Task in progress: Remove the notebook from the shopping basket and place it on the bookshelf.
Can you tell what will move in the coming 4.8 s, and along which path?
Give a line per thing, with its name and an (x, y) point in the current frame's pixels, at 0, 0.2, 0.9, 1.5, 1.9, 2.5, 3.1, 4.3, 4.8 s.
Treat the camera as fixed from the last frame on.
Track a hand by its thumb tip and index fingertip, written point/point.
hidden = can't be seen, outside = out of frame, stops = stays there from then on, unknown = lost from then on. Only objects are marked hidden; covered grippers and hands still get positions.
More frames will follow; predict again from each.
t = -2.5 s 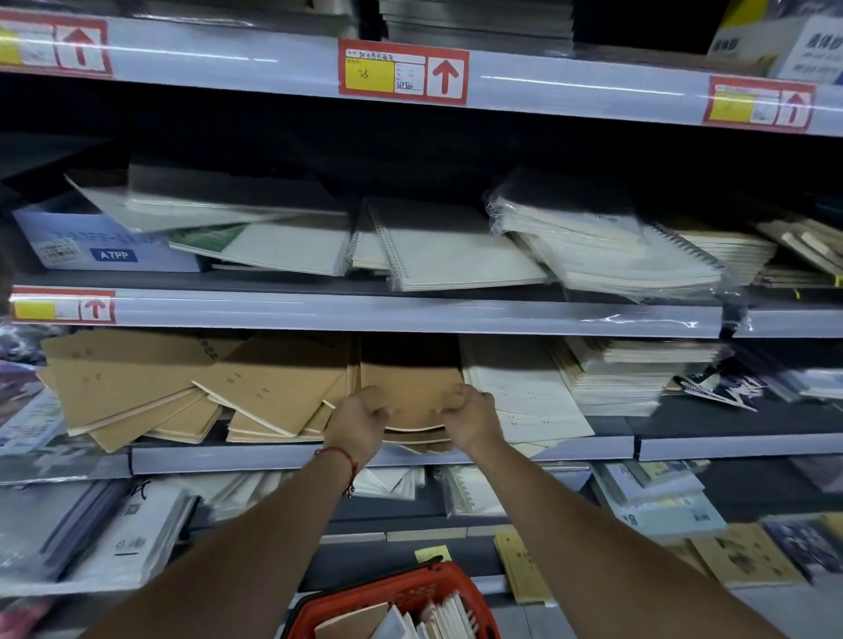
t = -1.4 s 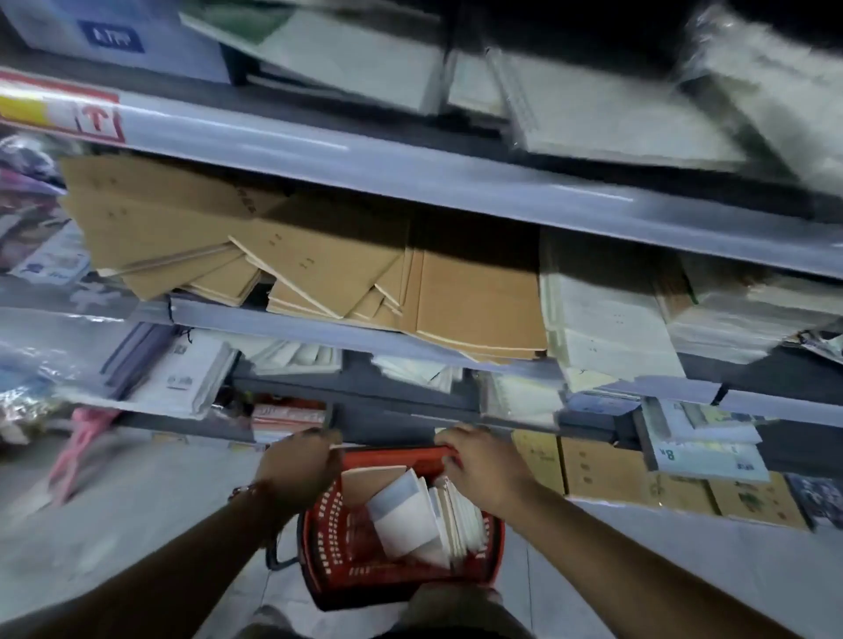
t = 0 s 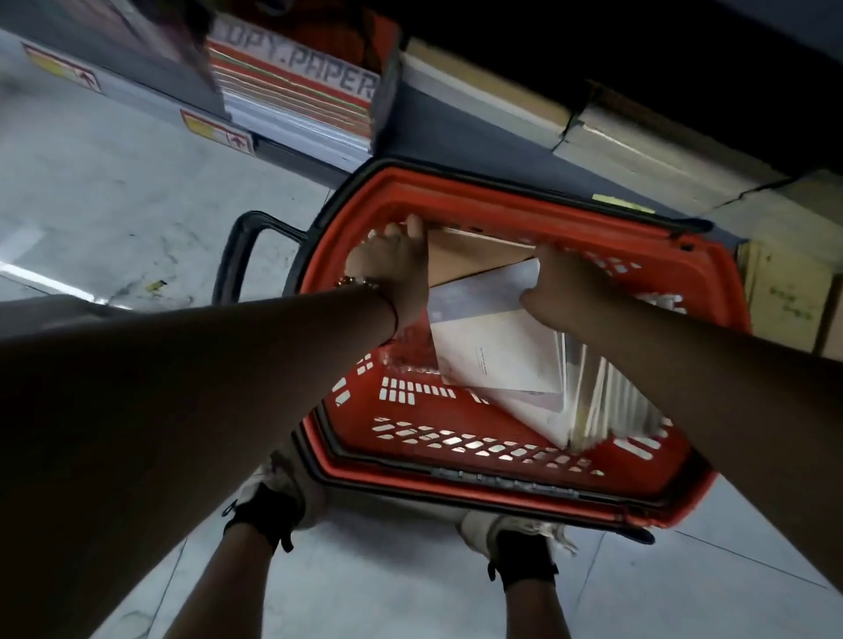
brown kraft notebook: (468, 256) (468, 269) (510, 302) hidden hidden hidden hidden hidden hidden
left hand: (411, 270)/(408, 221) (402, 270)/(403, 255) (413, 240)/(438, 262) unknown
right hand: (581, 262)/(594, 243) (517, 287)/(537, 253) (574, 331)/(572, 286) unknown

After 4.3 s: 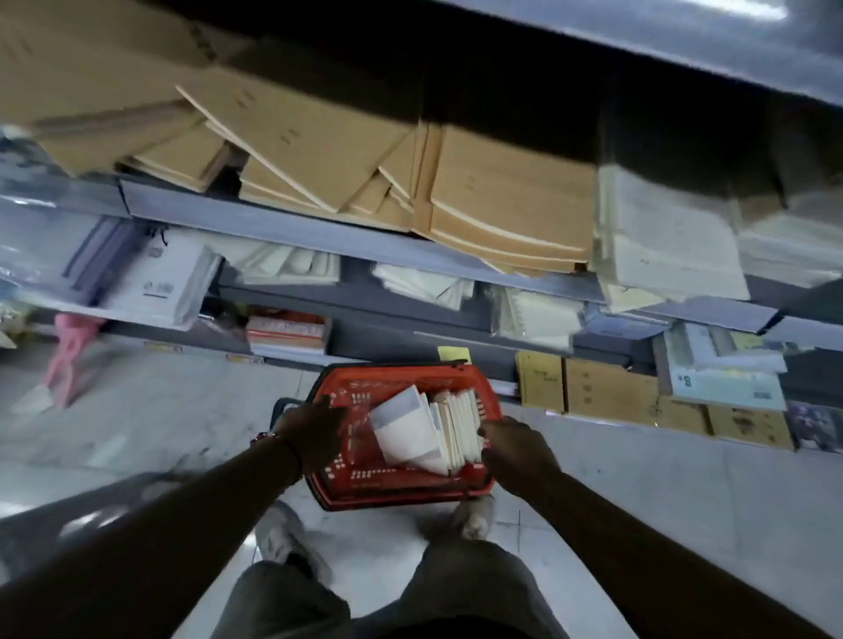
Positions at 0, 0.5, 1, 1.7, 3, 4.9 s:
blue and white notebook: (403, 426) (403, 426) (408, 417) (420, 411) (694, 578) outside

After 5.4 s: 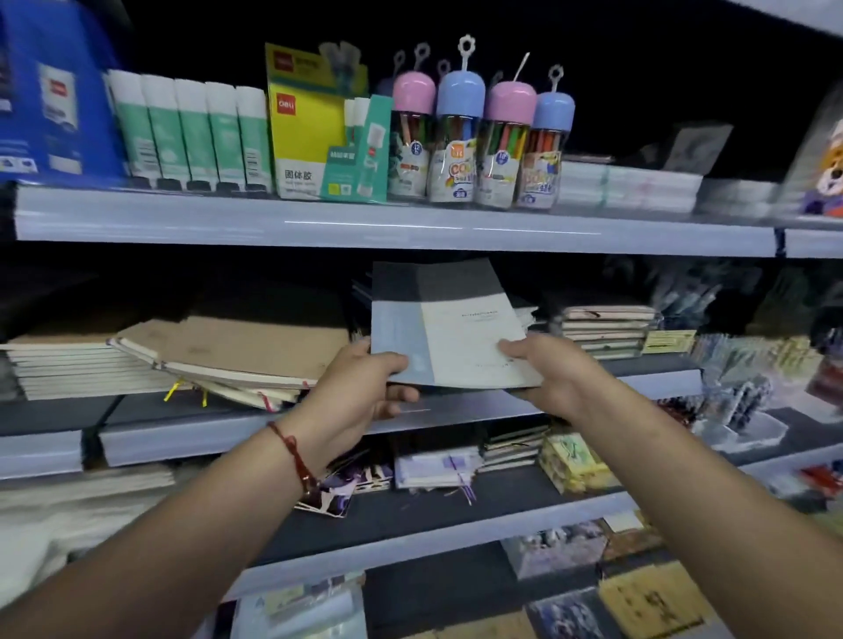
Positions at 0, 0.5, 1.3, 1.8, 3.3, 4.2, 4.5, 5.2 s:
pale pink notebook with oval emblem: (406, 345) (427, 301) outside hidden hidden hidden outside outside
left hand: (406, 359)/(406, 346) (408, 320)/(401, 311) (349, 502)/(345, 519) outside outside outside outside outside
right hand: (498, 349)/(488, 340) (502, 316)/(495, 310) (432, 408)/(428, 414) outside outside outside outside outside

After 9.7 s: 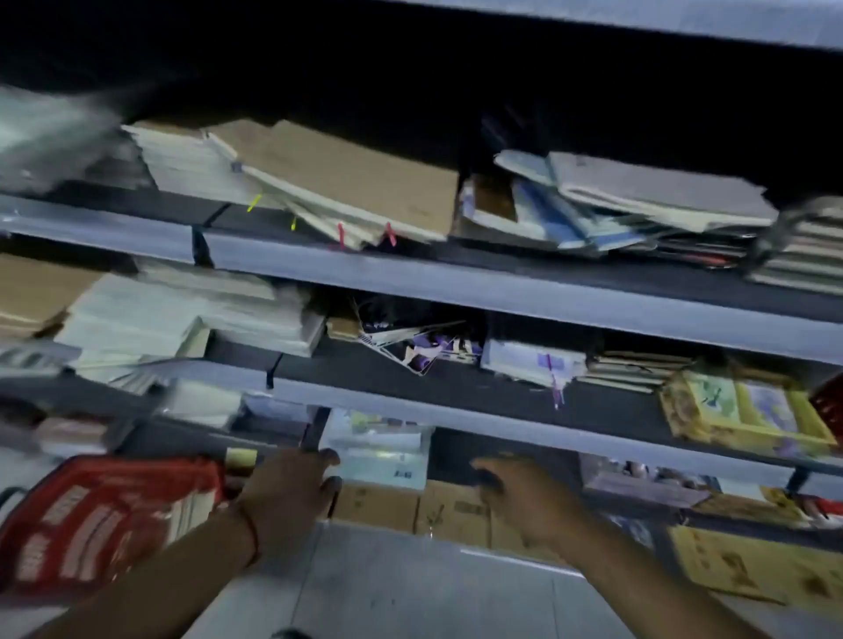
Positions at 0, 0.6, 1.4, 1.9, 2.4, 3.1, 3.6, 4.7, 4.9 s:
blue and white notebook: hidden (49, 533) (122, 537) (138, 547) (105, 513) outside outside (431, 424) (438, 361)
left hand: (342, 469)/(338, 459) (23, 615)/(24, 598) (141, 553)/(138, 561) (179, 550)/(176, 562) (145, 512)/(146, 524) outside/(10, 477) outside (331, 424)/(362, 409) (345, 409)/(366, 342)
right hand: (478, 484)/(469, 463) (179, 539)/(193, 522) (152, 518)/(167, 509) (157, 521)/(168, 508) (134, 507)/(142, 503) outside outside (493, 504)/(502, 440) (515, 419)/(517, 366)

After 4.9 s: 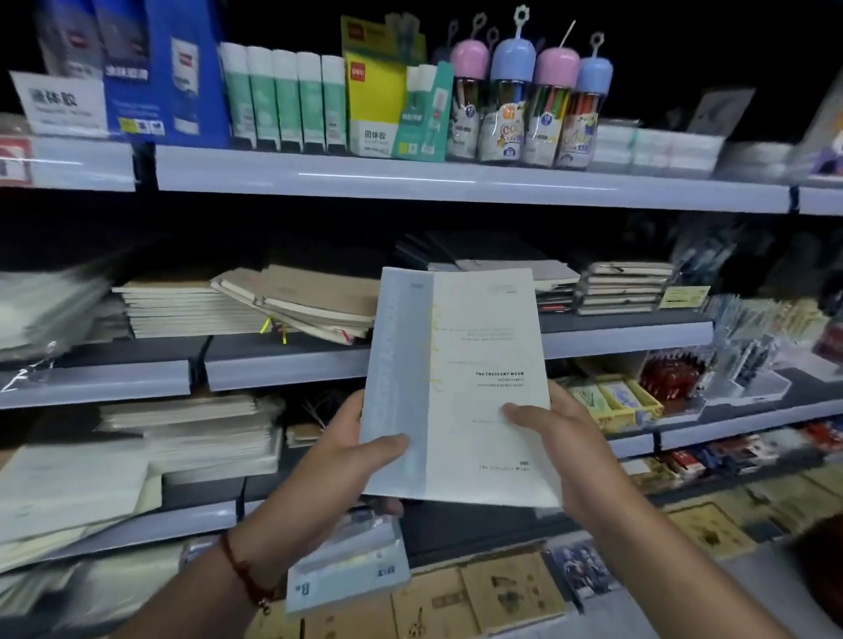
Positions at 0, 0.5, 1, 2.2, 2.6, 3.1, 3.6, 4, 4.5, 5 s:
blue and white notebook: (458, 385) (494, 297) (517, 274) (505, 266) (517, 274) hidden hidden hidden hidden hidden
left hand: (408, 437)/(404, 392) (445, 319)/(444, 293) (482, 275)/(455, 248) (474, 288)/(466, 285) (304, 527)/(305, 546) outside outside outside outside outside
right hand: (507, 408)/(498, 378) (534, 298)/(524, 296) (555, 278)/(543, 265) (543, 267)/(546, 257) (370, 469)/(358, 467) outside outside outside outside outside

